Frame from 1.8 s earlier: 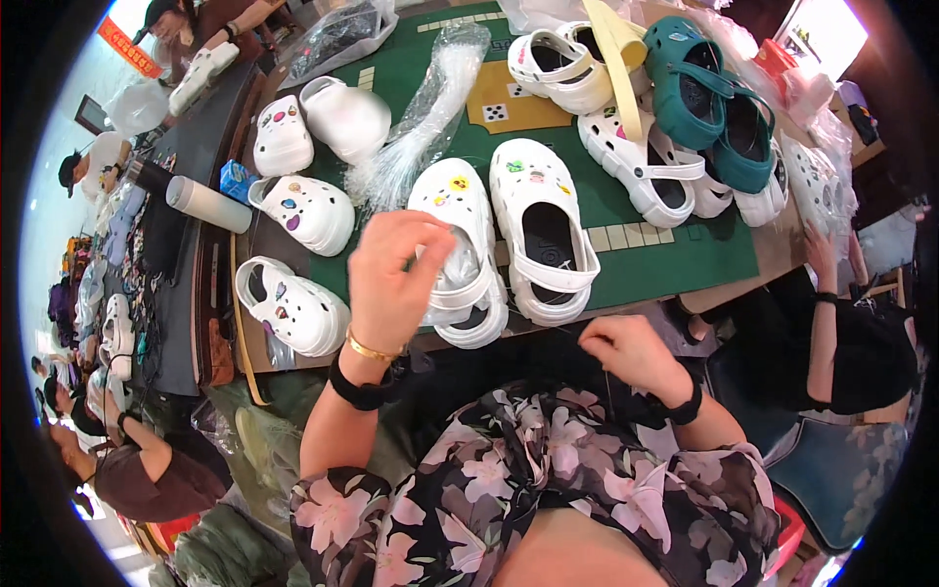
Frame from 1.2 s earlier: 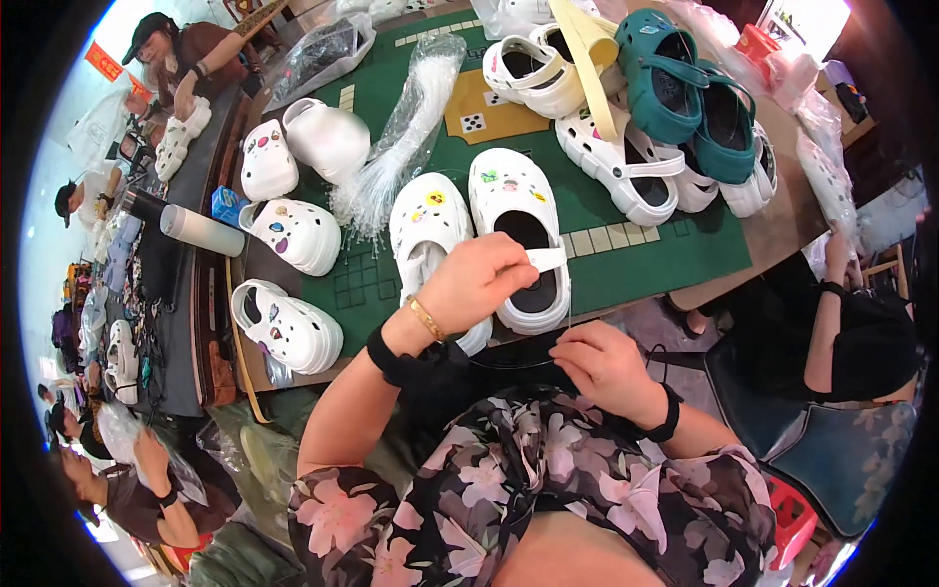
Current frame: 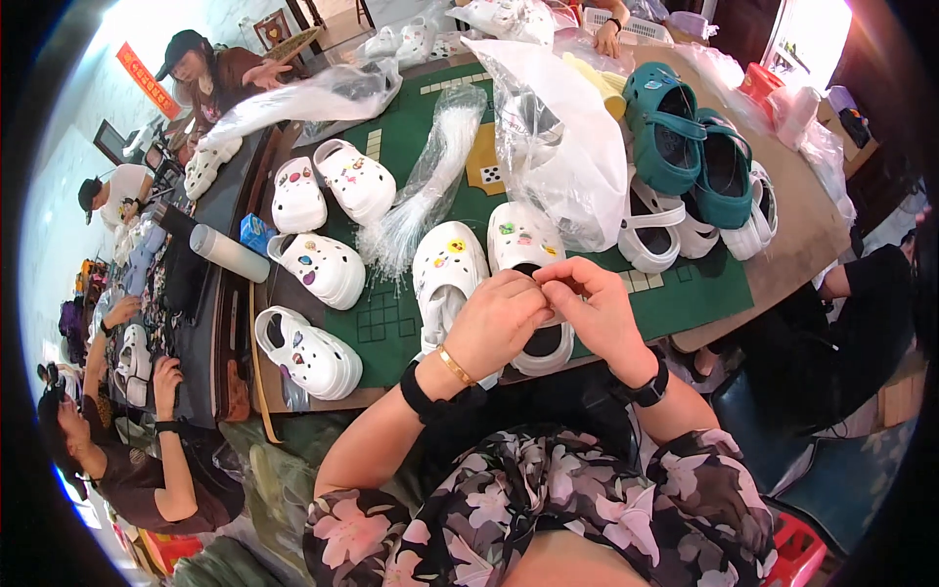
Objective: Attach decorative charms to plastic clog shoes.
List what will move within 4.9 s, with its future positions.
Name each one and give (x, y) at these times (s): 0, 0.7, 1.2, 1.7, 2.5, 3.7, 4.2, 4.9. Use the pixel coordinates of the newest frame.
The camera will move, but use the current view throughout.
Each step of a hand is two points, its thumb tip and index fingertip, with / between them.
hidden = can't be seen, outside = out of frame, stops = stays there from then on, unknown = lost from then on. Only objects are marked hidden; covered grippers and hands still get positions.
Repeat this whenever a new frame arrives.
white clog with yellow charms and stuffing: (450, 291) (450, 291) (450, 291) (450, 291) (450, 291) (450, 291) (458, 308) (449, 309)
translucent plastic bags: (558, 139) (558, 139) (558, 139) (558, 139) (558, 139) (473, 143) (754, 66) (768, 169)
thin clear plastic tie: (537, 279) (508, 292) (508, 298) (509, 297) (514, 302) hidden hidden hidden
left hand: (545, 316)/(541, 308) (499, 300)/(504, 299) (499, 306)/(500, 303) (501, 308)/(502, 304) (511, 313)/(508, 314) (489, 274)/(497, 233) (452, 343)/(456, 301) (415, 363)/(398, 334)
right hand: (548, 290)/(539, 277) (525, 295)/(516, 284) (520, 300)/(514, 281) (521, 297)/(519, 280) (520, 302)/(519, 281) (501, 257)/(504, 227) (833, 148)/(835, 129) (632, 267)/(640, 218)

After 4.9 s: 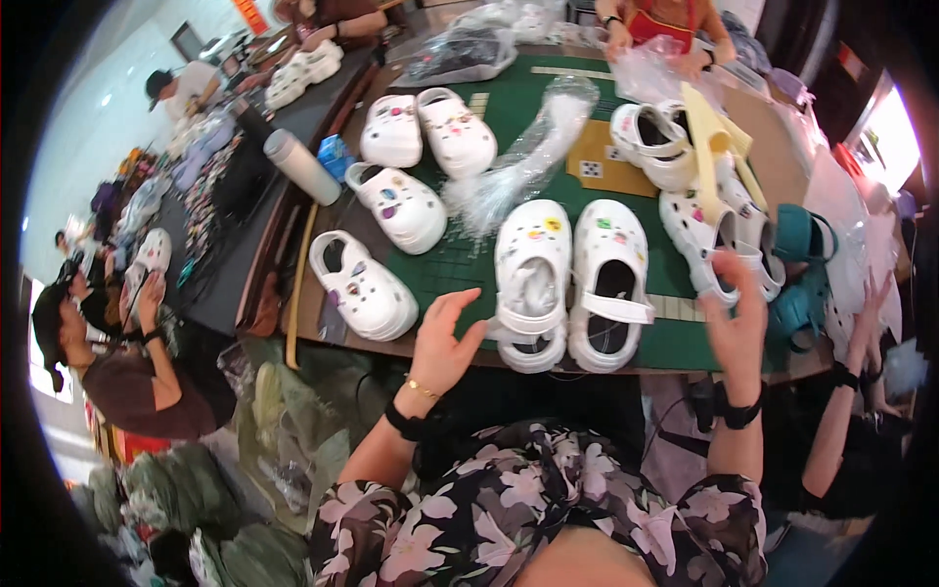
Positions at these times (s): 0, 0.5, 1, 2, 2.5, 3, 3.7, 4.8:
white clog with yellow charms and stuffing: (533, 283) (535, 283) (758, 149) (770, 179) stops
white clog with green and yellow charms: (609, 283) (617, 273) (826, 125) (833, 230) stops
white clog with purple and blue charms: (398, 207) (398, 207) (398, 207) (400, 206) (366, 237) (413, 291) (531, 296) (545, 298)
white clog with cupcake charm: (362, 286) (362, 286) (362, 286) (362, 286) (416, 324) (476, 345) (616, 290) (616, 291)
left hand: (481, 326)/(475, 292) (366, 270)/(350, 242) (366, 230)/(355, 193) (375, 228)/(378, 172) (383, 298)/(367, 266) (432, 325)/(417, 309) (505, 349)/(480, 301) (512, 306)/(503, 275)
right hand: (714, 297)/(733, 255) (570, 311)/(568, 300) (841, 172)/(844, 136) (775, 302)/(773, 291) (731, 309)/(729, 303) (670, 331)/(666, 323) (628, 326)/(654, 283) (642, 329)/(655, 294)

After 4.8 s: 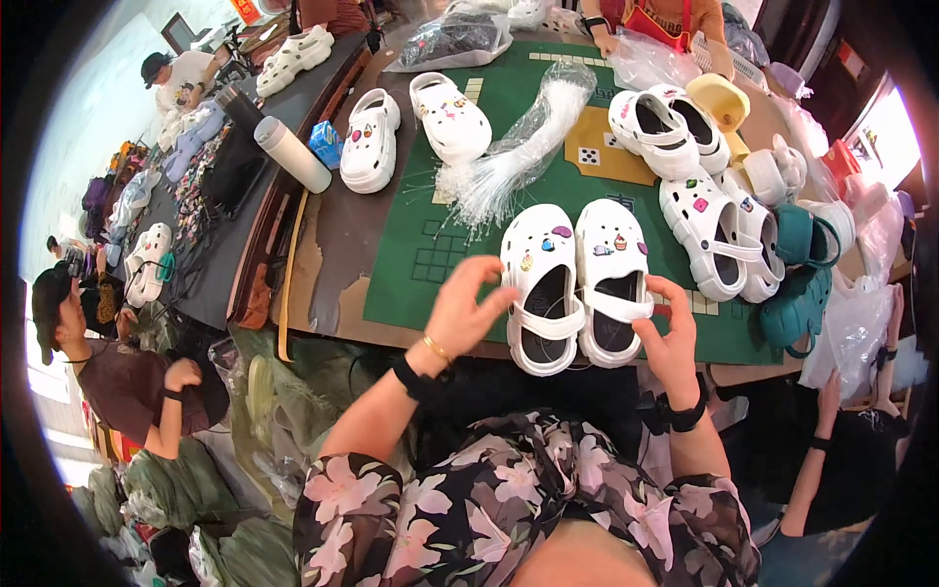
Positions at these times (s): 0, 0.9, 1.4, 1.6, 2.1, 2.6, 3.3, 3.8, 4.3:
thin clear plastic tie: hidden hidden (535, 374) (566, 367) (563, 346) (559, 323) (579, 322) (602, 319) (622, 314)
left hand: (507, 296)/(497, 264) (435, 445)/(435, 440) (507, 369)/(508, 365) (510, 351)/(515, 339) (519, 323)/(528, 300) (546, 304)/(556, 285) (490, 240)/(501, 220) (579, 267)/(583, 275) (622, 287)/(618, 283)
right hand: (640, 319)/(653, 283) (632, 339)/(632, 329) (561, 389)/(550, 387) (612, 389)/(604, 401) (590, 367)/(583, 386) (568, 350)/(558, 366) (670, 367)/(670, 359) (617, 382)/(614, 369) (617, 368)/(612, 353)

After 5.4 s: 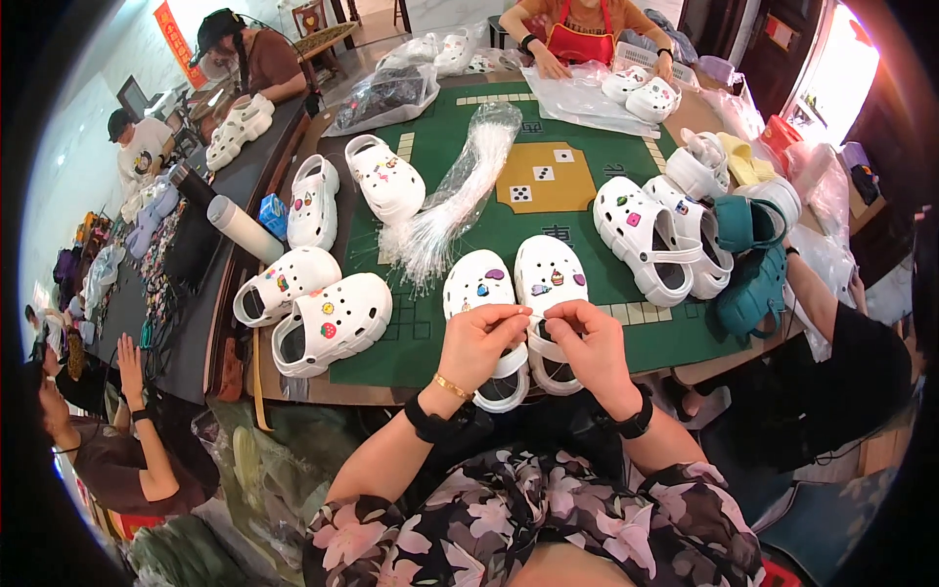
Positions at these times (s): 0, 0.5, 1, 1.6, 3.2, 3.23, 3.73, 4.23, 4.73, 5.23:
white clog with purple and blue charms: (484, 323) (484, 323) (484, 323) (484, 323) (731, 151) (727, 156) (713, 163) stops
white clog with cupcake charm: (555, 308) (555, 308) (555, 308) (555, 308) (781, 158) (776, 164) (777, 179) (777, 196) stops
white clog with burger charm: (288, 283) (288, 283) (288, 283) (288, 283) (292, 294) (290, 297) (300, 323) (451, 325) (457, 324) (476, 330)
white clog with fruit charms: (333, 323) (333, 323) (333, 323) (333, 323) (343, 318) (341, 321) (360, 340) (527, 319) (530, 316) (549, 322)
right hand: (550, 325)/(549, 315) (547, 327)/(544, 315) (544, 328)/(540, 316) (542, 331)/(544, 323) (767, 166)/(761, 150) (769, 170)/(763, 154) (750, 196)/(751, 179) (565, 328)/(573, 287) (557, 378)/(562, 361) (584, 349)/(586, 328)

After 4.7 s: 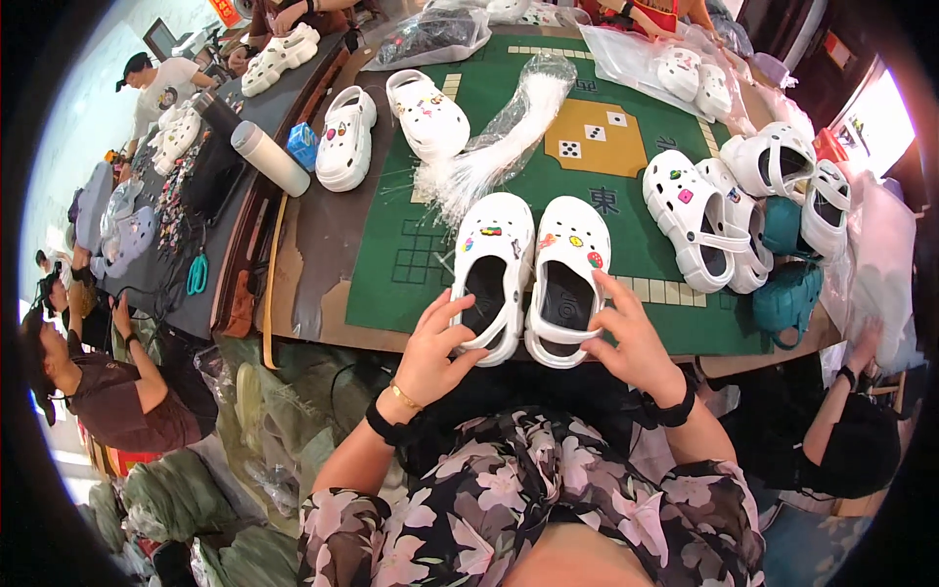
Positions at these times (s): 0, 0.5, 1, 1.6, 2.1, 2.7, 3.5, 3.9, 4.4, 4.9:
white clog with burger charm: (490, 276) (511, 285) stops
white clog with fruit charms: (568, 279) (587, 287) stops
thin clear plastic tie: hidden hidden (436, 226) (459, 294) (492, 387) (529, 331) (527, 308) (573, 326) (593, 316) (614, 297)
left hand: (482, 356)/(471, 341) (479, 282)/(464, 264) (430, 230)/(423, 233) (369, 391)/(360, 387) (476, 412)/(468, 405) (488, 297)/(486, 293) (455, 212)/(475, 212) (555, 245)/(571, 253) (593, 293)/(581, 292) (603, 287)/(601, 285)
right hand: (586, 349)/(594, 331) (619, 322)/(624, 301) (633, 325)/(633, 305) (641, 319)/(640, 306) (510, 401)/(489, 367) (562, 364)/(552, 380) (626, 364)/(619, 365) (613, 388)/(603, 375) (597, 361)/(588, 342) (623, 324)/(627, 303)

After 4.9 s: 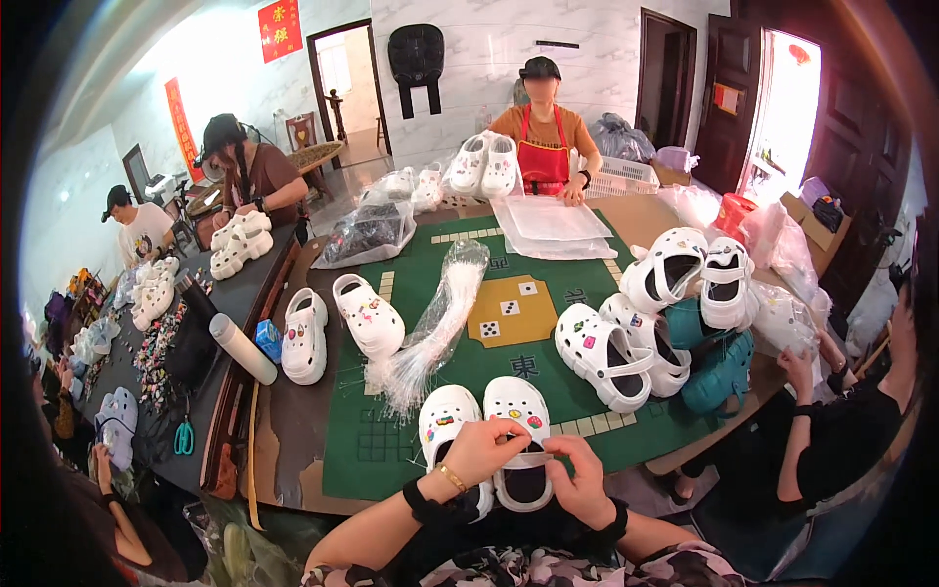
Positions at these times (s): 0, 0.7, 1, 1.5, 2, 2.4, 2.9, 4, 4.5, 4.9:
thin clear plastic tie: (537, 443) (508, 440) (507, 438) (489, 427) (487, 439) (486, 443) (492, 438) (488, 432) (520, 432) (493, 434)
left hand: (525, 438)/(524, 437) (498, 434)/(499, 430) (487, 437)/(493, 432) (476, 432)/(480, 425) (478, 440)/(480, 433) (476, 445)/(476, 436) (484, 442)/(485, 438) (487, 448)/(483, 442) outside/(299, 458) (470, 526)/(469, 482)
right hand: (551, 462)/(548, 445) (524, 445)/(523, 439) (523, 449)/(523, 446) (504, 441)/(506, 433) (495, 446)/(496, 439) (493, 450)/(494, 444) (498, 446)/(501, 443) (498, 440)/(499, 438) (513, 438)/(517, 438) (500, 447)/(502, 443)

